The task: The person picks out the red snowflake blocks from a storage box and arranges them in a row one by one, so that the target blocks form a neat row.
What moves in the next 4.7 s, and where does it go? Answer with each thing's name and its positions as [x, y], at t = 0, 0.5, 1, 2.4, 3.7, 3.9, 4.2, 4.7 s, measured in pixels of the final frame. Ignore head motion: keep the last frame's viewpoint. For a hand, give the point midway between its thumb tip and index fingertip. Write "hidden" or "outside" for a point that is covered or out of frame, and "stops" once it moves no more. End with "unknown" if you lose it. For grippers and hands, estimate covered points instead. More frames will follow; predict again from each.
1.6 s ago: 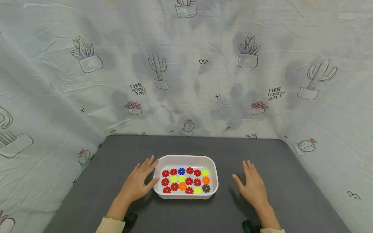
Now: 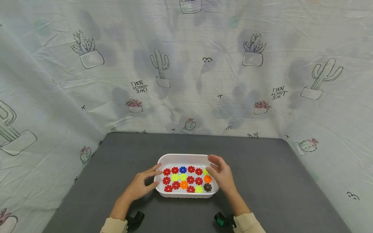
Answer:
right hand: [206, 163] [198, 161] [196, 163] [194, 170] stops

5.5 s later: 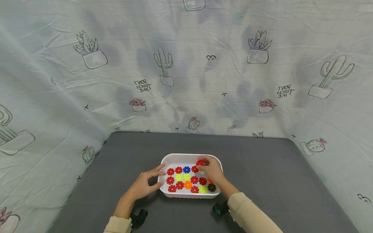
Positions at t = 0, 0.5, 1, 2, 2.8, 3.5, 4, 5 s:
red snowflake block: [200, 163] [205, 160] [219, 157] [232, 156] [229, 157] stops
right hand: [196, 165] [202, 161] [217, 158] [232, 157] [229, 158] [229, 156] [226, 154] [203, 159]

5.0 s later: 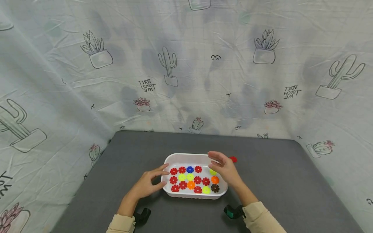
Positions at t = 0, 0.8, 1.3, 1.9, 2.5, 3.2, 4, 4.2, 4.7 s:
right hand: [207, 160] [199, 172] [200, 178] [201, 182] [202, 183] [202, 183] [201, 183] [201, 183] [199, 180]

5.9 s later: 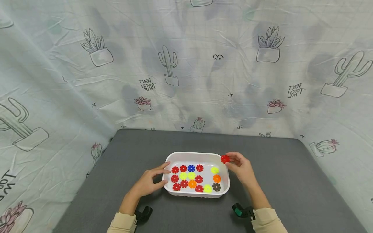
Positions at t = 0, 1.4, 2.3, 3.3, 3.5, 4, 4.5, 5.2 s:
red snowflake block: [225, 159] [246, 157] [242, 158] hidden hidden [243, 159] stops
right hand: [224, 160] [246, 158] [244, 157] [238, 153] [234, 151] [216, 153] [200, 158] [197, 165]

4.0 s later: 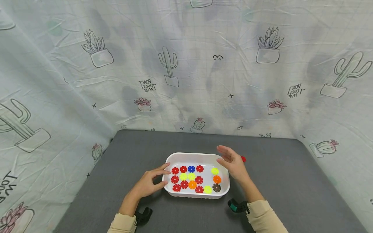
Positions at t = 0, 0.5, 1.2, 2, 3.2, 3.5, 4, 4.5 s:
red snowflake block: [200, 168] [200, 168] [200, 168] [200, 168] [202, 169] [201, 167] [199, 164] [210, 158]
right hand: [216, 154] [200, 159] [197, 166] [197, 170] [197, 173] [196, 169] [196, 165] [207, 159]

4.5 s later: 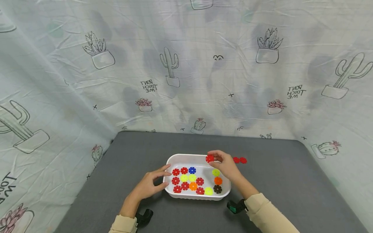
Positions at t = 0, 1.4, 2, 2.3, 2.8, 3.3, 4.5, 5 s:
red snowflake block: [210, 159] [250, 158] [251, 159] [251, 159] [251, 160] hidden [250, 161] [250, 161]
right hand: [207, 160] [250, 159] [250, 159] [251, 159] [252, 159] [243, 155] [201, 162] [197, 171]

